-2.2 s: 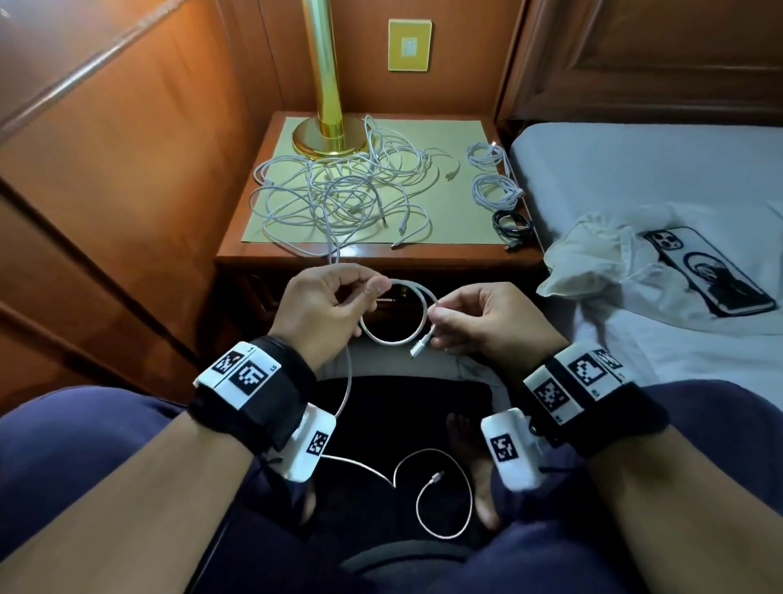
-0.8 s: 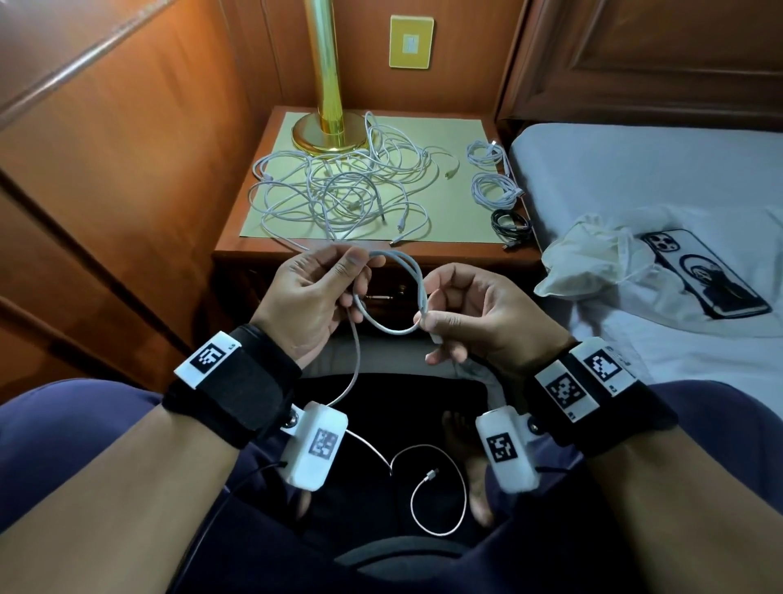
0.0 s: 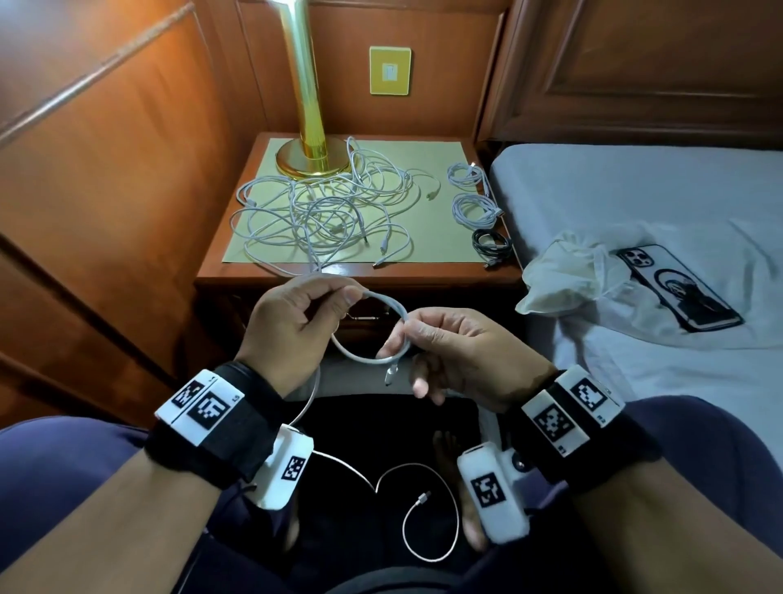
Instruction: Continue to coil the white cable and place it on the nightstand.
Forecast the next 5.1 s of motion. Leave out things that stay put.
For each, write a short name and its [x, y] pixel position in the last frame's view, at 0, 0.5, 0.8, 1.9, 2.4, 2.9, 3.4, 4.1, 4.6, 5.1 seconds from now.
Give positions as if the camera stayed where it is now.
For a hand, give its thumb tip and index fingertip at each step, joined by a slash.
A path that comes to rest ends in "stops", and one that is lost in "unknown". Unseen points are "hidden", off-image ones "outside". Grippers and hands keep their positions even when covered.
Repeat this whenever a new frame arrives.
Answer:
white USB cable: [371, 328] [417, 298] [462, 270] [392, 336] [384, 350] [413, 319] [501, 254] [395, 337] [394, 353] [404, 352]
left hand: [353, 290]/[359, 289] [336, 291]/[349, 293] [290, 268]/[288, 271] [381, 323]/[381, 296] [380, 308]/[379, 333] [362, 305]/[363, 316] [271, 266]/[268, 274] [372, 323]/[372, 327] [354, 299]/[353, 307] [366, 308]/[370, 305]
right hand: [404, 321]/[395, 348] [459, 286]/[450, 296] [504, 265]/[496, 278] [423, 319]/[425, 335] [405, 311]/[420, 350] [453, 285]/[465, 316] [541, 248]/[545, 274] [412, 317]/[417, 355] [410, 313]/[418, 353] [432, 304]/[445, 336]

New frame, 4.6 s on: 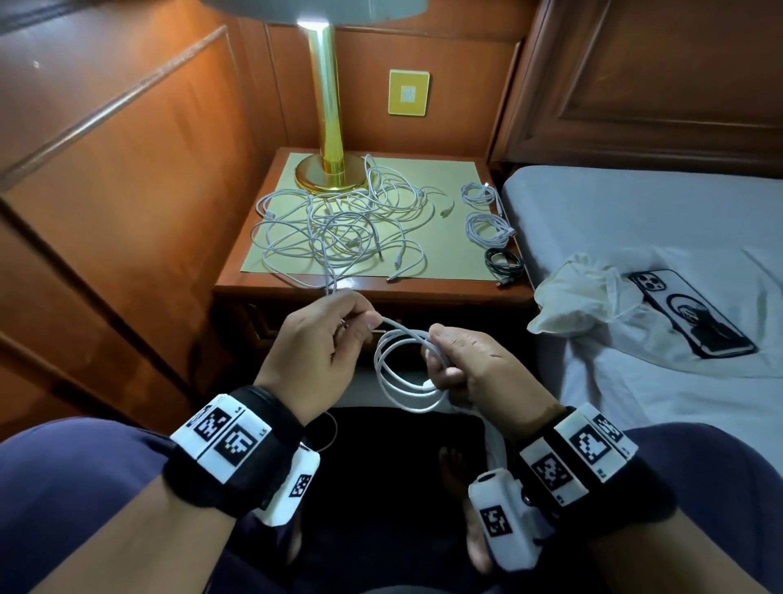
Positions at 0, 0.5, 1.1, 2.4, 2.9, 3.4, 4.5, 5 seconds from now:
white USB cable: [410, 367] [420, 366] [410, 361] [433, 338] [451, 321] [511, 279] [517, 292] [479, 316]
left hand: [373, 313]/[371, 321] [385, 322]/[389, 320] [390, 338]/[394, 347] [395, 340]/[397, 368] [375, 348]/[334, 355] [361, 299]/[320, 326] [363, 346]/[347, 301] [350, 303]/[343, 326]
right hand: [427, 329]/[434, 368] [449, 320]/[461, 353] [441, 311]/[452, 360] [458, 303]/[461, 339] [477, 299]/[479, 323] [555, 265]/[548, 286] [572, 265]/[559, 306] [526, 283]/[523, 322]

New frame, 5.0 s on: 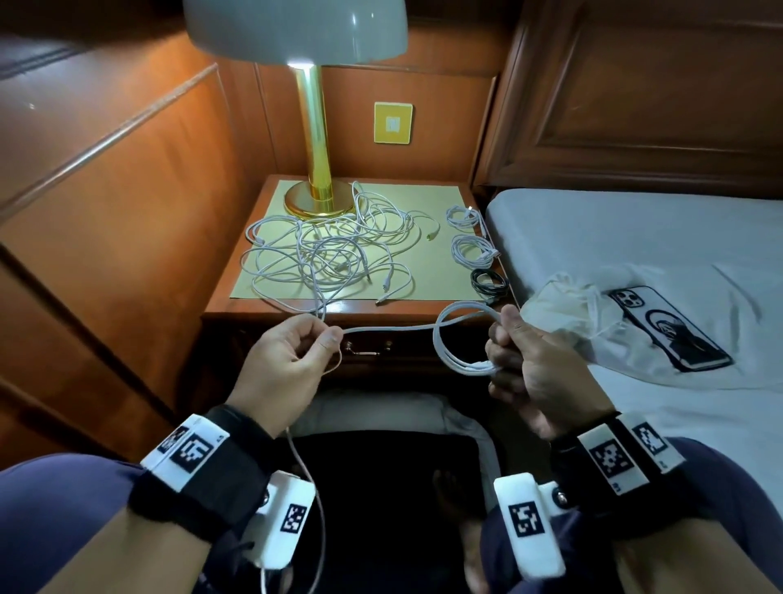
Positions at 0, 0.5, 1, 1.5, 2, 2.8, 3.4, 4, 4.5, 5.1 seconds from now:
white USB cable: [465, 338] [460, 344] [479, 327] [433, 358] [419, 368] [477, 312] [533, 291] [481, 309] [427, 387] [423, 383]
left hand: [340, 328]/[333, 351] [318, 322]/[300, 346] [382, 371]/[378, 380] [403, 384]/[406, 393] [389, 363]/[415, 366] [360, 366]/[377, 371] [363, 396]/[359, 414] [409, 454]/[416, 456] [384, 366]/[387, 375] [362, 347]/[368, 338]
right hand: [509, 304]/[508, 343] [500, 303]/[509, 340] [524, 295]/[533, 326] [474, 317]/[485, 353] [454, 326]/[451, 366] [525, 277]/[511, 310] [601, 275]/[578, 302] [512, 293]/[501, 322] [434, 351]/[439, 386] [447, 323]/[456, 371]

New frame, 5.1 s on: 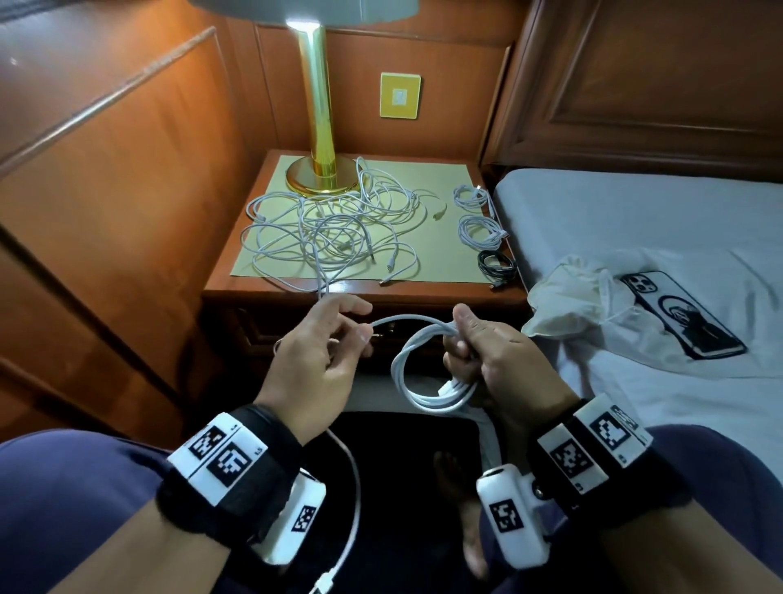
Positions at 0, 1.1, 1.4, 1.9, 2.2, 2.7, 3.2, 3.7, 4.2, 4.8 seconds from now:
white USB cable: [429, 366] [419, 353] [448, 327] [484, 305] [513, 288] [493, 288] [457, 314] [423, 361] [412, 362] [410, 353]
left hand: [366, 328]/[372, 318] [422, 360]/[407, 333] [393, 325]/[398, 329] [399, 339]/[353, 370] [366, 308]/[316, 350] [371, 376]/[394, 366] [424, 393]/[417, 411] [370, 334]/[381, 328] [374, 348]/[407, 345] [391, 336]/[404, 325]
right hand: [456, 304]/[464, 354] [442, 308]/[444, 350] [476, 287]/[480, 325] [518, 270]/[518, 300] [555, 255]/[550, 288] [536, 282]/[523, 300] [470, 304]/[459, 330] [440, 329]/[453, 367] [434, 320]/[427, 363] [427, 318]/[434, 357]

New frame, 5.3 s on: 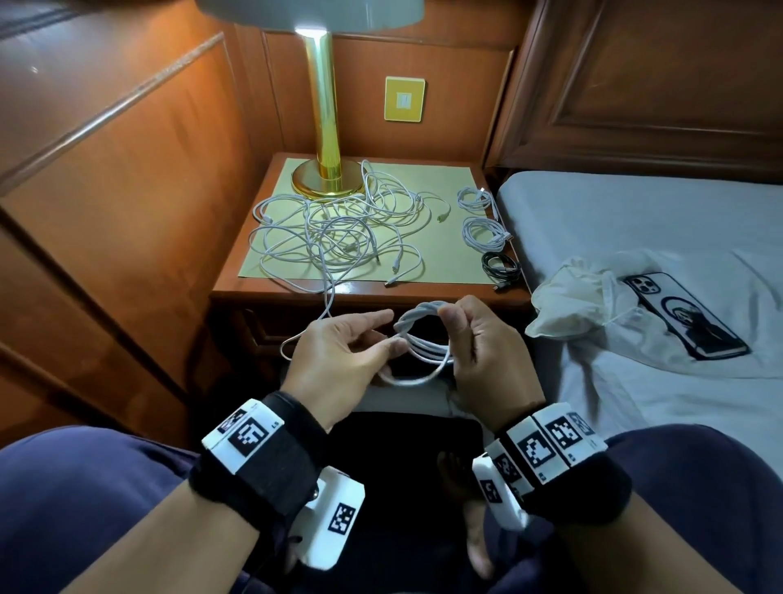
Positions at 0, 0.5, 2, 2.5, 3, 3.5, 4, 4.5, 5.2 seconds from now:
white USB cable: [421, 343] [430, 331] [425, 324] [417, 336] [439, 317] [433, 318] [409, 338] stops
left hand: [402, 338]/[392, 307] [399, 349]/[400, 342] [400, 356]/[381, 353] [395, 329]/[380, 308] [401, 342]/[398, 346] [440, 379]/[417, 368] [420, 383]/[396, 305] [419, 367]/[404, 318] [412, 359]/[392, 310]
right hand: [447, 309]/[447, 339] [476, 290]/[475, 339] [468, 299]/[462, 327] [456, 306]/[443, 348] [482, 290]/[470, 333] [483, 288]/[465, 335] [447, 308]/[440, 350] [446, 310]/[443, 349] [439, 309]/[438, 352]

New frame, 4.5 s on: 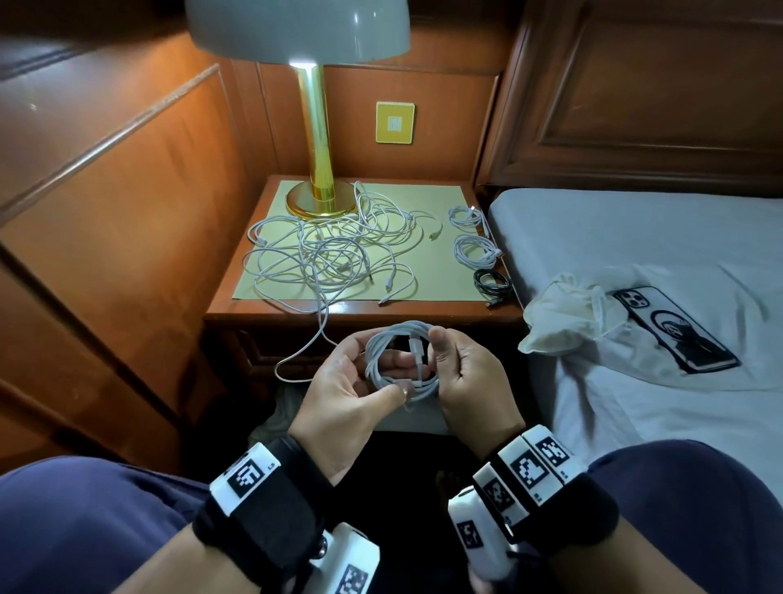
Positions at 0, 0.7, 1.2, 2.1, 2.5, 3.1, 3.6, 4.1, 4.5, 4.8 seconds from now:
white USB cable: [401, 360] [397, 361] [468, 248] [544, 219] [505, 255] [504, 253] [514, 253] [522, 247] [510, 250] [508, 247]
left hand: [411, 388]/[395, 338] [404, 380]/[383, 331] [481, 284]/[450, 297] [474, 272]/[469, 263] [498, 267]/[505, 259] [511, 250]/[515, 245] [514, 251]/[486, 237] [504, 233]/[482, 245] [492, 228]/[469, 237] [497, 222]/[470, 240]
right hand: [436, 330]/[434, 370] [429, 329]/[430, 372] [502, 219]/[496, 265] [593, 200]/[563, 231] [535, 222]/[526, 264] [531, 230]/[528, 267] [541, 230]/[540, 266] [551, 226]/[546, 261] [539, 225]/[534, 261] [535, 225]/[524, 245]

